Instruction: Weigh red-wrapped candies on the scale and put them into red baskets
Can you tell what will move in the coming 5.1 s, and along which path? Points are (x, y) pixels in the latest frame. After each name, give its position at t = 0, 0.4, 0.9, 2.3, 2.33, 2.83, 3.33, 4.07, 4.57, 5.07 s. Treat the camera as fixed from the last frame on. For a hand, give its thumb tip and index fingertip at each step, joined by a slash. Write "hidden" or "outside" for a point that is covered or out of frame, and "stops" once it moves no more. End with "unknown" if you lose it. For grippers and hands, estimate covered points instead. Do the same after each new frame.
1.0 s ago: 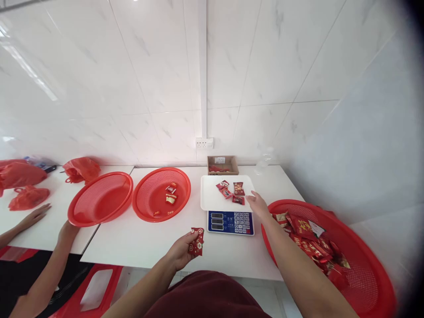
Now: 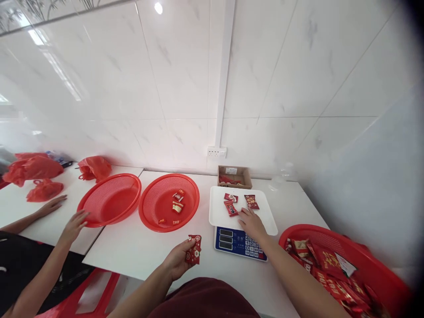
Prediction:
bunch of red flower-print candy packets: (193, 250) (195, 243) (194, 244) (190, 249) (191, 248) (207, 249) (214, 243) (215, 237) (212, 237) (208, 237)
shiny red and gold candy packet: hidden hidden hidden hidden hidden hidden hidden (304, 269) (272, 236) (241, 216)
left hand: (195, 238)/(196, 241) (198, 233)/(197, 235) (196, 234)/(196, 237) (195, 238)/(196, 243) (195, 237)/(196, 243) (214, 240)/(212, 245) (221, 238)/(219, 240) (220, 230)/(217, 238) (216, 231)/(216, 239) (212, 230)/(212, 241)
right hand: (240, 218)/(237, 211) (227, 207)/(228, 198) (238, 204)/(242, 199) (300, 282)/(301, 275) (301, 285)/(302, 278) (303, 283)/(305, 278) (347, 280)/(342, 279) (302, 268)/(302, 271) (271, 233)/(268, 236) (242, 219)/(243, 209)

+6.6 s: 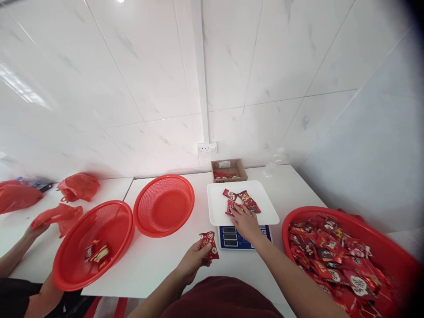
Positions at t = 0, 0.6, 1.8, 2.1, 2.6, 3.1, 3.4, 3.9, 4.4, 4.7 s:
bunch of red flower-print candy packets: (209, 247) (210, 250) (211, 250) (210, 248) (226, 247) (286, 256) (297, 264) stops
dark red candy packet with gold lettering: (246, 199) (246, 199) (246, 199) (246, 199) (246, 199) (246, 199) (246, 199) (252, 202) (175, 201) (175, 201)
small dark red candy packet: (254, 208) (254, 208) (254, 208) (254, 208) (254, 208) (254, 208) (254, 208) (254, 209) (241, 211) (241, 211)
shiny red and gold candy packet: (240, 208) (240, 210) (239, 208) (262, 215) hidden hidden hidden hidden hidden hidden
left hand: (212, 242)/(214, 246) (214, 245)/(216, 248) (214, 245)/(217, 247) (213, 243)/(216, 248) (232, 249)/(233, 251) (238, 217)/(232, 200) (244, 205)/(234, 191) (256, 211)/(255, 204) (234, 210)/(229, 196) (235, 223)/(231, 206)
right hand: (233, 218)/(230, 210) (242, 214)/(244, 208) (240, 211)/(242, 208) (253, 218)/(256, 215) (276, 242)/(267, 233) (285, 243)/(278, 237) (296, 249)/(288, 241) (296, 247)/(287, 242) (296, 249)/(287, 243) (293, 250)/(286, 243)

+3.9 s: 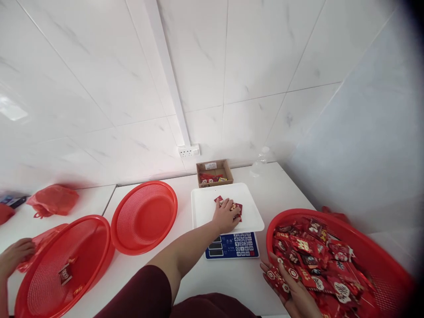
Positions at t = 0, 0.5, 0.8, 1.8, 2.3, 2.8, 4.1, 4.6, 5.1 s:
bunch of red flower-print candy packets: (280, 276) (281, 280) (280, 277) hidden hidden (273, 284) (207, 273) (207, 272) (213, 274)
red and white candy packet: (219, 201) (209, 203) (210, 204) hidden hidden (136, 219) stops
bright red candy packet with dark label: (213, 222) (213, 223) (214, 223) hidden hidden (140, 236) stops
dark red candy packet with gold lettering: (236, 208) (158, 211) stops
small dark red candy packet: (237, 217) (225, 220) (225, 220) (229, 215) hidden hidden (156, 234) stops
left hand: (240, 219)/(240, 210) (217, 219)/(213, 203) (219, 233)/(216, 214) (227, 218)/(228, 212) unknown

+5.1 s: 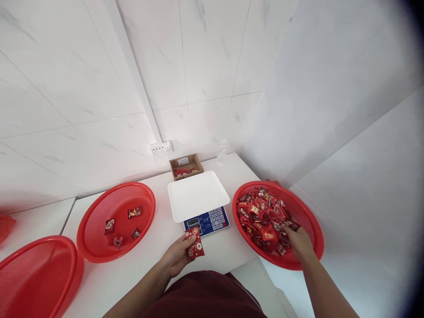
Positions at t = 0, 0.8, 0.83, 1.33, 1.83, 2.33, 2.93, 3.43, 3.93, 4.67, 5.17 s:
bunch of red flower-print candy packets: (195, 244) (194, 242) (194, 242) (196, 244) (195, 248) (183, 252) (194, 246) (195, 248) (192, 250) (189, 250) (186, 251)
large plain red candy packet: hidden hidden hidden hidden (257, 213) (193, 191) stops
left hand: (198, 234)/(197, 235) (197, 234)/(196, 232) (197, 234)/(196, 232) (199, 235)/(197, 235) (198, 240)/(196, 239) (185, 242)/(185, 241) (196, 237)/(196, 237) (198, 239)/(197, 239) (195, 239)/(194, 239) (192, 241)/(191, 240) (188, 241)/(188, 241)

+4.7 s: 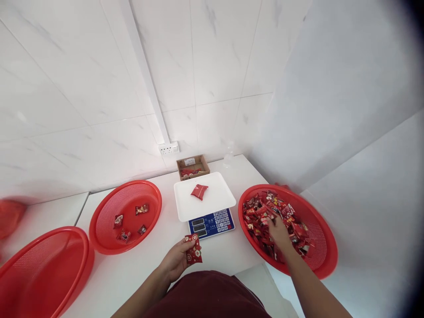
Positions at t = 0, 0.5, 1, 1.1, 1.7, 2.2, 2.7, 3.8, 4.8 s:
bunch of red flower-print candy packets: (193, 249) (190, 249) (189, 250) (187, 250) (183, 251) (181, 252) (181, 255) (194, 254) (200, 255)
red candy packet with white print: hidden hidden (241, 201) (229, 196) (207, 195) (200, 206) (208, 206) stops
maroon candy packet: hidden hidden (252, 198) (240, 191) (217, 200) (219, 199) (215, 194) stops
left hand: (196, 240)/(195, 239) (193, 239)/(192, 240) (190, 240)/(190, 239) (189, 240)/(190, 239) (186, 240)/(185, 241) (183, 242)/(182, 243) (183, 245)/(182, 245) (200, 248)/(197, 247) (151, 245)/(145, 229)

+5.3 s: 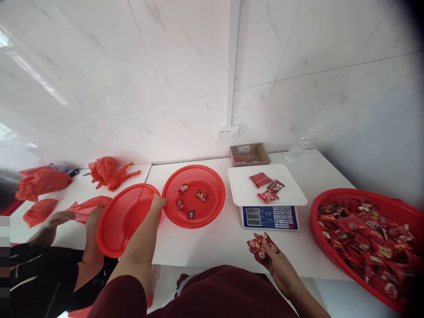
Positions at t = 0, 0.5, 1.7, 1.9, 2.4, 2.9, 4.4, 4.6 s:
bunch of red flower-print candy packets: (262, 247) (270, 252) (328, 237) (334, 235) (333, 235) (338, 235) (313, 228) (279, 233)
large plain red candy packet: (260, 179) (260, 179) (260, 179) (260, 179) (261, 177) hidden (207, 183) (207, 183)
red candy packet with white print: (268, 196) (268, 196) (268, 196) (268, 196) (274, 192) hidden (206, 197) (206, 197)
round red plastic basket: (152, 194) (165, 174) (204, 189) stops
right hand: (262, 236)/(255, 235) (270, 240)/(261, 238) unknown

